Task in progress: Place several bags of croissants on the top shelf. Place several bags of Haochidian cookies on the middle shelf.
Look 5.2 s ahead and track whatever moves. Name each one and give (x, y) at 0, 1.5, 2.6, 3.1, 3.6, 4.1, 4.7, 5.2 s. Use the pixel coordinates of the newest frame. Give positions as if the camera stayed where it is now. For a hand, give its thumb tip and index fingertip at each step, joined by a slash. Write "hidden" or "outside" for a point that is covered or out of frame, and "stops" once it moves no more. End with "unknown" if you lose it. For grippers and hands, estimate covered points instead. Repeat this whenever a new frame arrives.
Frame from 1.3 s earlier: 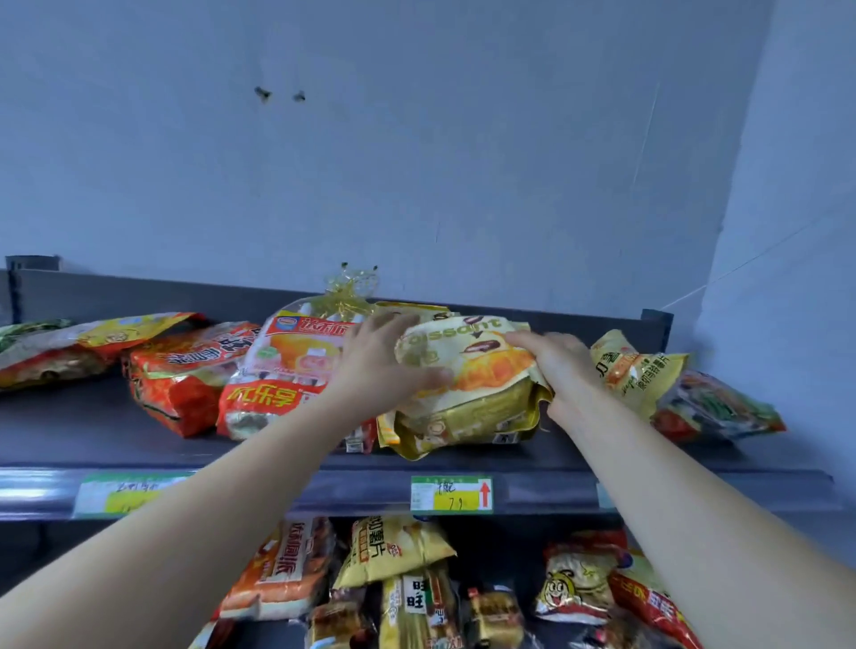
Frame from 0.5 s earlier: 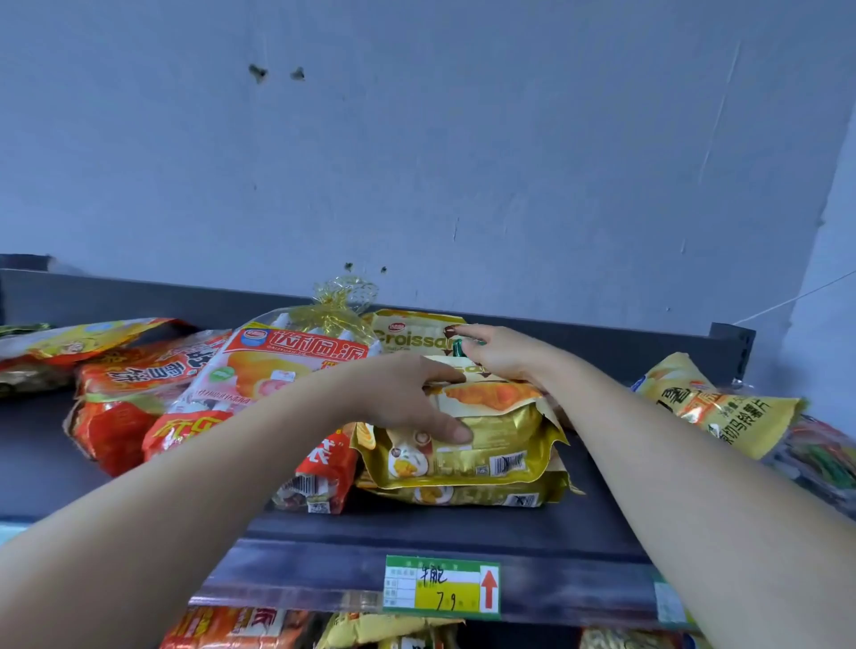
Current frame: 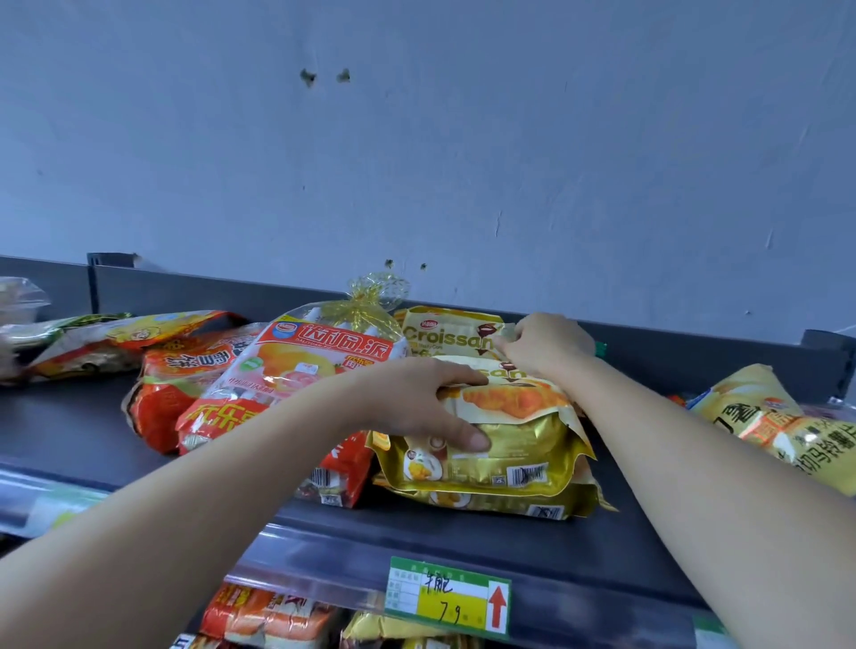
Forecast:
gold croissant bag: (479, 428) (498, 406) stops
green Haochidian cookie pack: (598, 349) (588, 296) outside outside outside outside outside outside
orange Daliyuan pie bag: (270, 617) (270, 617) (270, 617) (270, 617) (270, 617) (270, 617) (270, 617) (257, 572)
left hand: (493, 441)/(491, 370) (431, 322)/(429, 287) outside outside outside outside (122, 648)/outside outside
right hand: (495, 333)/(516, 347) (636, 258)/(648, 255) outside outside outside outside (318, 614)/(323, 621) (314, 563)/(317, 561)

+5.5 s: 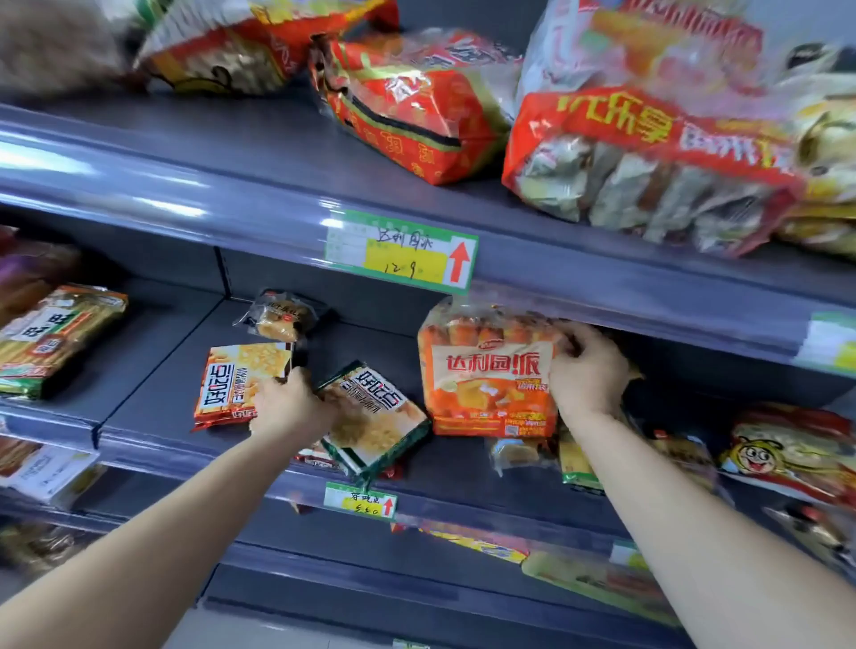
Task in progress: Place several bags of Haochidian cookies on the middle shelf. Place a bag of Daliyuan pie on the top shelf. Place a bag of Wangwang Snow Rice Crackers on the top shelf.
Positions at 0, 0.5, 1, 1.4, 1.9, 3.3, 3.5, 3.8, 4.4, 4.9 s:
green Haochidian cookie pack: (370, 419) (361, 394) stops
orange Daliyuan pie bag: (490, 371) (553, 424) (439, 533) (295, 482) outside outside (508, 26) (458, 34) (442, 143) (442, 143)
red Wangwang snow rice cracker bag: (417, 104) (417, 104) (417, 104) (417, 104) hidden hidden outside outside outside outside
left hand: (339, 401)/(307, 385) (479, 454)/(419, 393) (402, 557)/(348, 501) (73, 532)/(152, 436) outside unknown
right hand: (564, 339)/(551, 338) (670, 375)/(652, 359) (603, 423)/(575, 411) (533, 355)/(483, 339) outside outside outside outside/(565, 0) outside outside

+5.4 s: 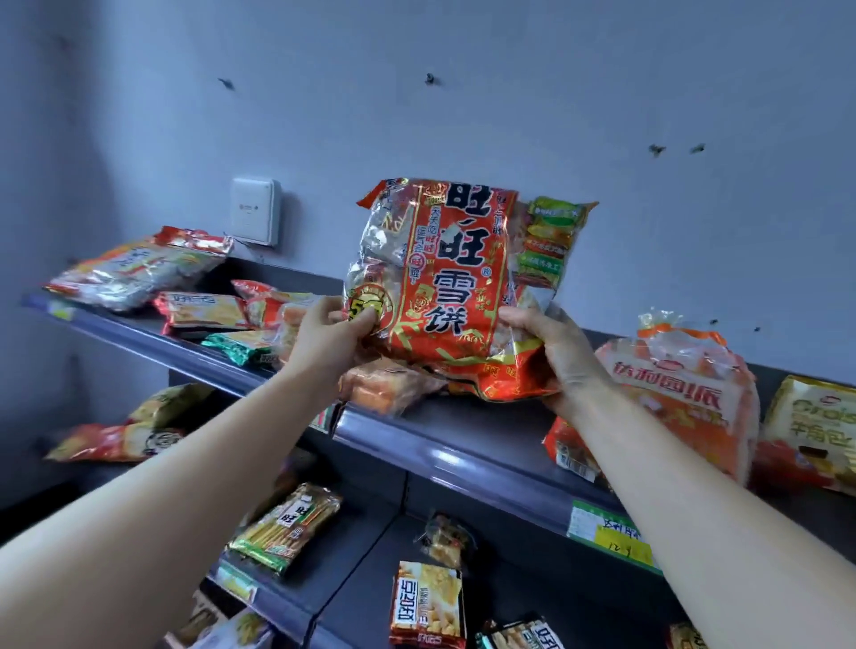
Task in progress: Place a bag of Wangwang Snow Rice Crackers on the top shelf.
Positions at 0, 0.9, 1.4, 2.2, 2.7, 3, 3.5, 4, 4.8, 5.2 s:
red Wangwang snow rice cracker bag: (461, 285) (84, 248) (72, 227) (134, 225) (142, 229) (146, 225) (166, 238) (192, 259) (223, 277) (196, 265)
red Wangzai steamed bun bag: (263, 302) (263, 302) (263, 302) (263, 302) (245, 302) (245, 303) (297, 274) (299, 259) (255, 255) (261, 272)
left hand: (375, 311)/(363, 310) (43, 278)/(36, 288) (17, 252)/(17, 256) (94, 238)/(95, 240) (112, 237)/(113, 241) (118, 235)/(118, 237) (138, 239)/(137, 241) (168, 262)/(174, 260) (213, 293)/(206, 280) (197, 269)/(197, 270)
right hand: (492, 314)/(497, 292) (204, 250)/(199, 251) (175, 225)/(177, 239) (163, 290)/(183, 291) (170, 312)/(197, 308) (202, 301)/(209, 296) (257, 243)/(258, 239) (255, 219)/(263, 214) (218, 230)/(211, 223) (209, 273)/(213, 282)

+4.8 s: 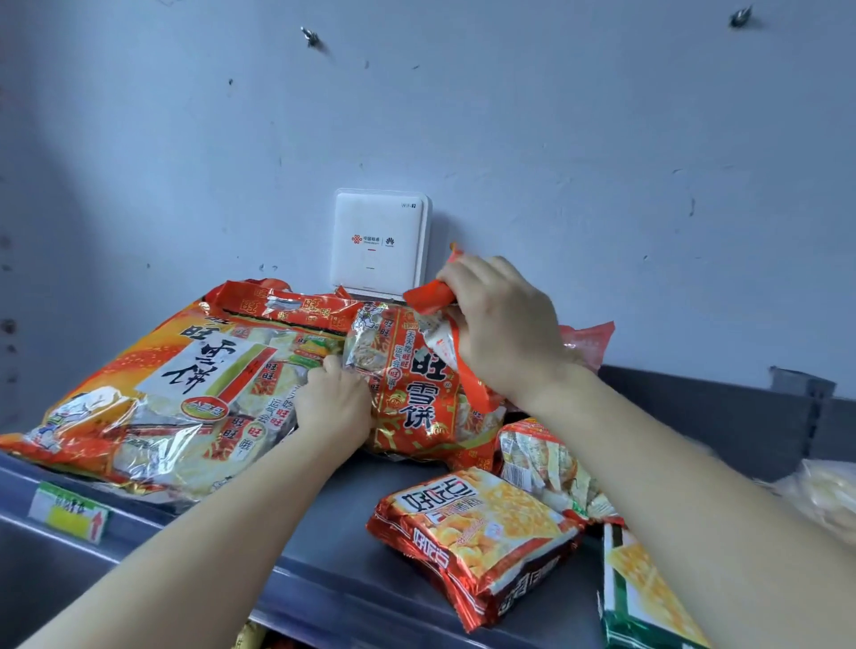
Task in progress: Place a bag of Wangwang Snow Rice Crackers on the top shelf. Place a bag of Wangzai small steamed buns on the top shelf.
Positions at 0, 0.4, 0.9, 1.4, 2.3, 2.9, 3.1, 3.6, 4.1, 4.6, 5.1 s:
red Wangwang snow rice cracker bag: (412, 385) (377, 372) (372, 357) stops
red Wangzai steamed bun bag: (459, 335) (460, 362) (449, 384) (494, 323) outside hidden hidden hidden hidden hidden hidden
left hand: (364, 408)/(342, 381) (341, 369)/(337, 369) (427, 373)/(411, 376) (452, 327)/(457, 322) outside unknown
right hand: (463, 304)/(447, 291) (428, 396)/(420, 407) (471, 382)/(466, 371) (558, 369)/(559, 357) unknown

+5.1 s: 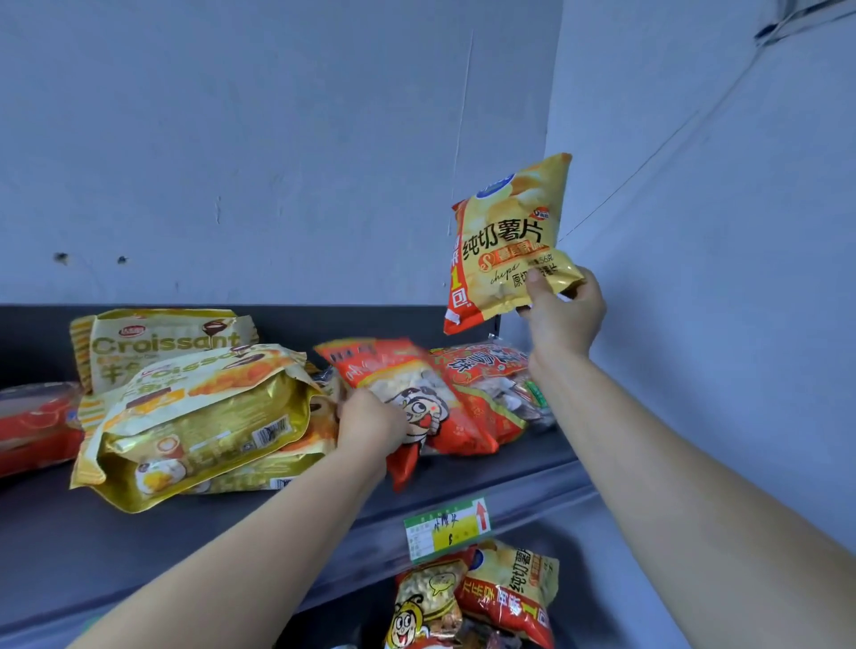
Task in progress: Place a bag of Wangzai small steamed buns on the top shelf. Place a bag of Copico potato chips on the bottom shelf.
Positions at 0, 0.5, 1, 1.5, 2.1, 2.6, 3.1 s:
red Wangzai steamed bun bag: (408, 401) (440, 414) (409, 453) (409, 453) hidden hidden hidden
yellow Copico potato chip bag: (508, 245) (446, 279) (382, 309) (39, 536) hidden hidden hidden
left hand: (388, 408)/(384, 405) (414, 374)/(387, 344) (305, 269)/(316, 278) outside unknown
right hand: (528, 270)/(544, 265) (487, 317)/(494, 302) (463, 370)/(457, 341) (220, 423)/(217, 427) unknown

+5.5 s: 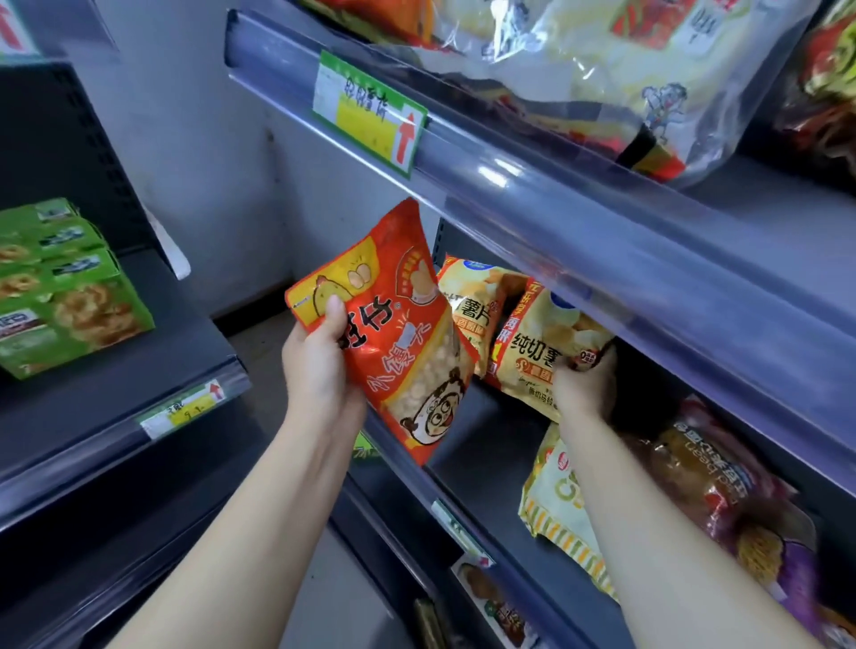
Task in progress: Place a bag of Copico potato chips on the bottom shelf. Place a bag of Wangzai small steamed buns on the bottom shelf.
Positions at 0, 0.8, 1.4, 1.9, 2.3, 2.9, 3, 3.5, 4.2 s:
yellow Copico potato chip bag: (548, 348) (556, 330) (556, 330) (556, 330) hidden hidden hidden hidden hidden
red Wangzai steamed bun bag with white sticker: (391, 335) (448, 490) outside hidden hidden hidden hidden hidden hidden
left hand: (347, 297)/(353, 287) (409, 368)/(421, 367) unknown
right hand: (572, 359)/(582, 359) (543, 459)/(538, 453) unknown

